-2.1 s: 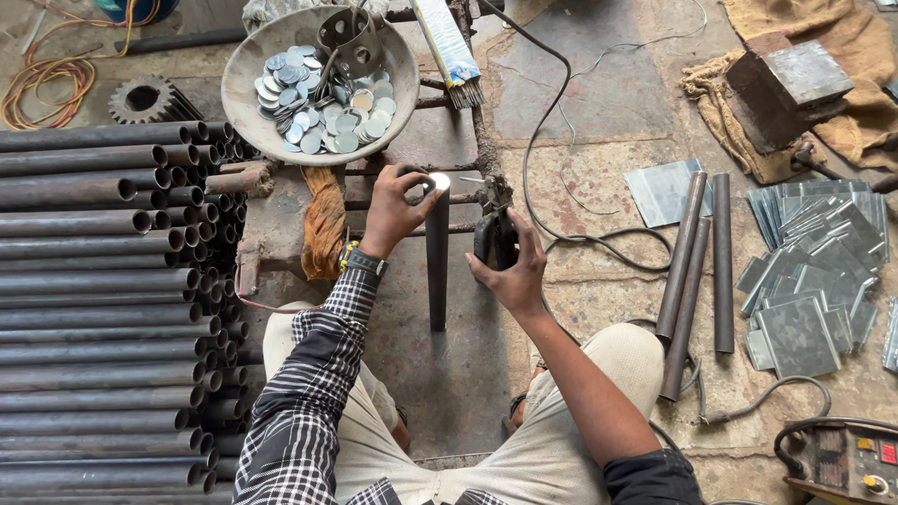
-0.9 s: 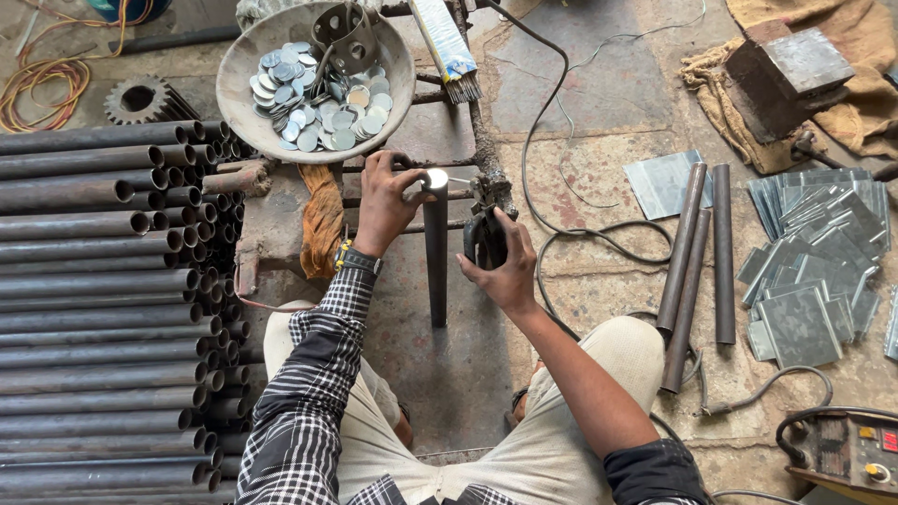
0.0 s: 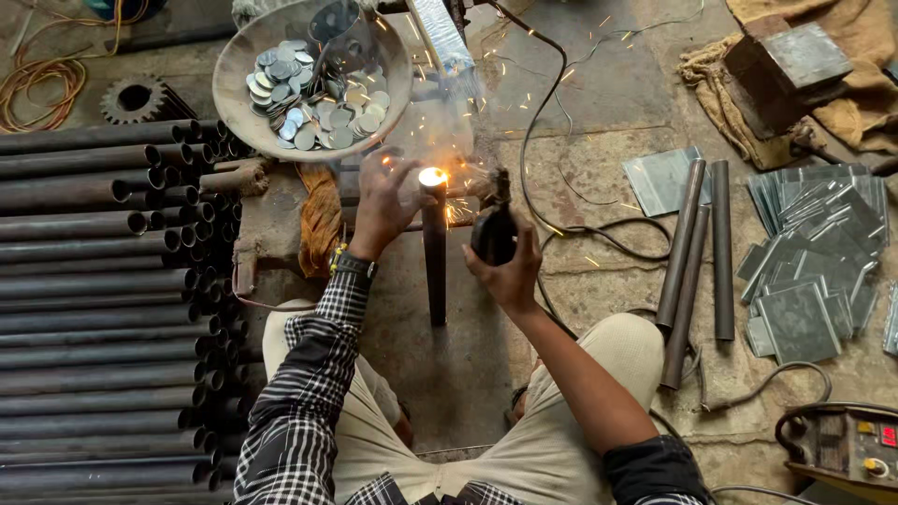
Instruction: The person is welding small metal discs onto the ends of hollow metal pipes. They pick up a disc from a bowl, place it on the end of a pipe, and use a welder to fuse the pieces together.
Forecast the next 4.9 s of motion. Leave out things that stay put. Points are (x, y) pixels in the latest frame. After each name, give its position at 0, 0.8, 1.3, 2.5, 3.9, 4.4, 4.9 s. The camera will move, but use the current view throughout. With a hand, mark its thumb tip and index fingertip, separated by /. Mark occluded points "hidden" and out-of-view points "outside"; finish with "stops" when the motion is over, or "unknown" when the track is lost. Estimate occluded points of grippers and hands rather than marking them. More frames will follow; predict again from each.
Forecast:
black welding electrode holder: (494, 224) (504, 221) (504, 223) (477, 242) (481, 238) stops
small shiny metal disc: (432, 177) (431, 185) (431, 185) (450, 184) stops
left hand: (424, 193)/(414, 166) (468, 322)/(454, 322) (434, 329)/(420, 323) (460, 264)/(445, 251) (457, 264)/(446, 249) (457, 265)/(446, 247) (453, 243)/(432, 229)
right hand: (466, 247)/(509, 207) (476, 244)/(521, 209) (477, 248)/(518, 209) (444, 271)/(490, 231) (448, 265)/(493, 225) (447, 267)/(490, 226) (455, 260)/(501, 223)

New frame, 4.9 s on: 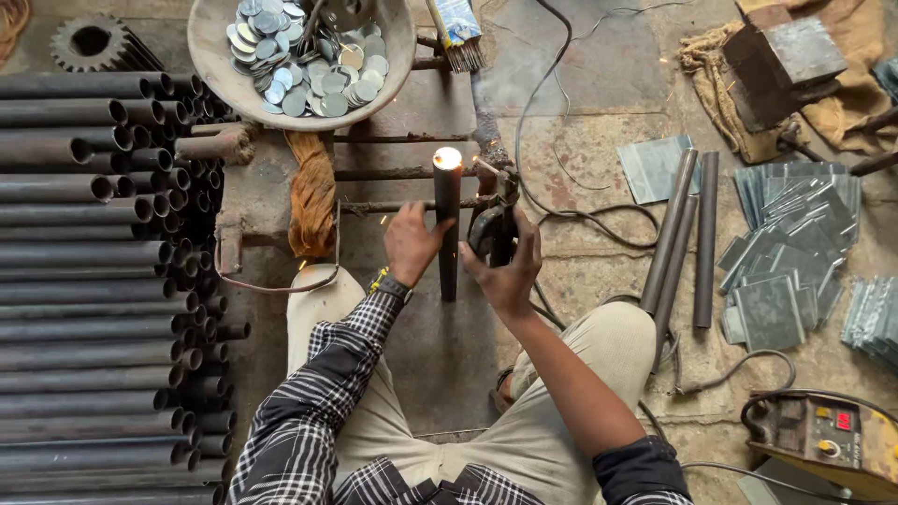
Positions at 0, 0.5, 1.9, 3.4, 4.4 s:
black welding electrode holder: (495, 222) (491, 219) (587, 205) (785, 258) (540, 217)
dark hollow metal pipe: (448, 231) (450, 229) (634, 229) stops
left hand: (453, 223)/(430, 206) (463, 200)/(444, 182) (446, 250)/(425, 230) (501, 234)/(516, 219) (122, 365)/(104, 383)
right hand: (463, 245)/(516, 208) (457, 243)/(508, 200) (545, 221)/(609, 196) (753, 240)/(814, 265) (513, 222)/(556, 202)

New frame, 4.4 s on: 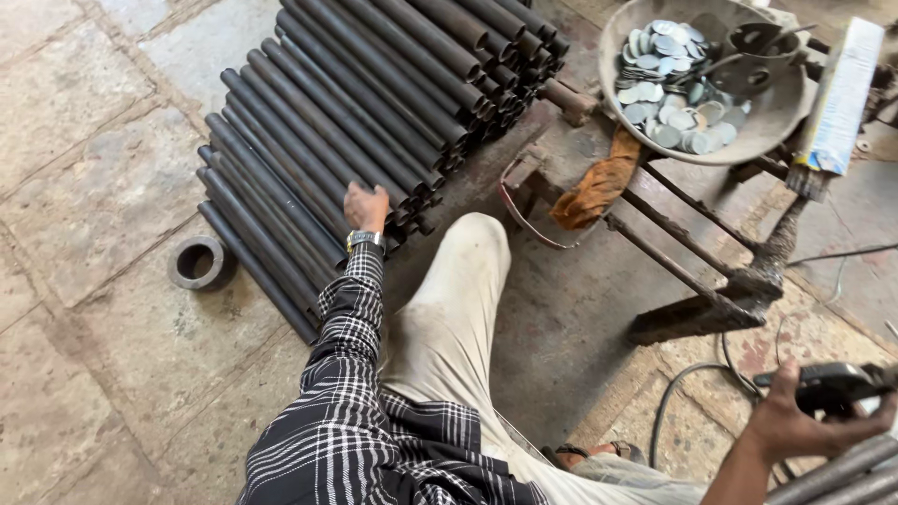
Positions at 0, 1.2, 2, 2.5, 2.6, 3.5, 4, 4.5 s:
black welding electrode holder: (831, 386) (814, 373) (831, 374) (859, 408) (874, 412) (852, 405) (836, 391) (824, 383)
dark hollow metal pipe: hidden outside outside (556, 47) (611, 81) (645, 290) (643, 278) (636, 284)
left hand: (379, 185)/(359, 186) (471, 44)/(432, 57) (427, 34)/(420, 39) (567, 46)/(555, 3) (621, 127)/(619, 86) (623, 314)/(625, 286) (619, 311)/(621, 277) (620, 316)/(609, 267)
right hand: (787, 364)/(873, 390) (762, 361)/(839, 382) (779, 362)/(854, 385) (804, 382)/(886, 417) (815, 391)/outside (802, 385)/(890, 416) (786, 372)/(870, 398) (776, 367)/(858, 389)

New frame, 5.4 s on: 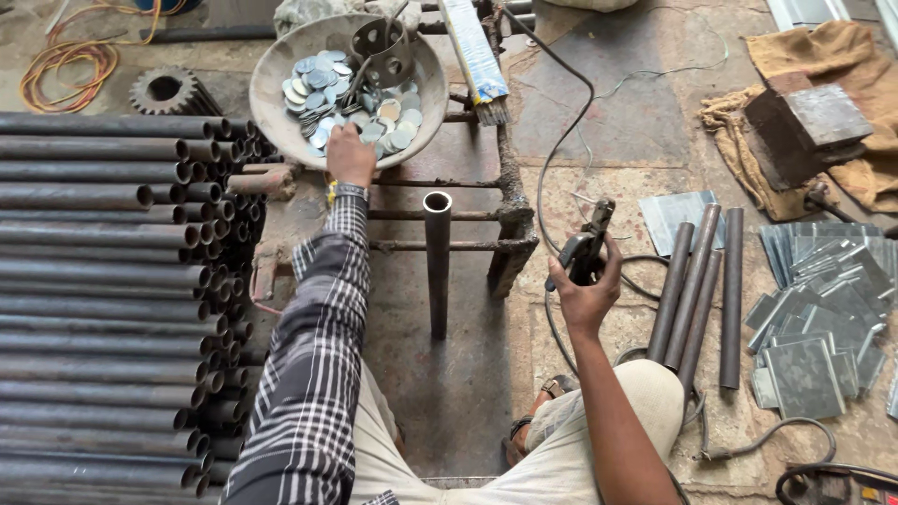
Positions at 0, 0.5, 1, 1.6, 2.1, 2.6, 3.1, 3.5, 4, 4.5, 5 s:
black welding electrode holder: (585, 247) (567, 240) (537, 238) (531, 239) (526, 238) (527, 238) (528, 236) (526, 235) (527, 235) (525, 238) (504, 230)
left hand: (376, 141)/(358, 126) (372, 133)/(360, 120) (356, 130)/(359, 119) (361, 118)/(359, 111) (356, 121)/(347, 113) (365, 117)/(353, 98) (378, 119)/(357, 104) (381, 120)/(363, 102) (382, 123)/(365, 105) (357, 117)/(355, 113) (424, 173)/(417, 160)
right hand: (552, 259)/(605, 233) (533, 257)/(585, 228) (508, 257)/(556, 225) (501, 258)/(547, 222) (499, 258)/(544, 221) (497, 257)/(544, 221) (498, 255)/(544, 219) (497, 256)/(544, 219) (497, 255)/(544, 219) (495, 256)/(541, 220) (473, 252)/(519, 209)

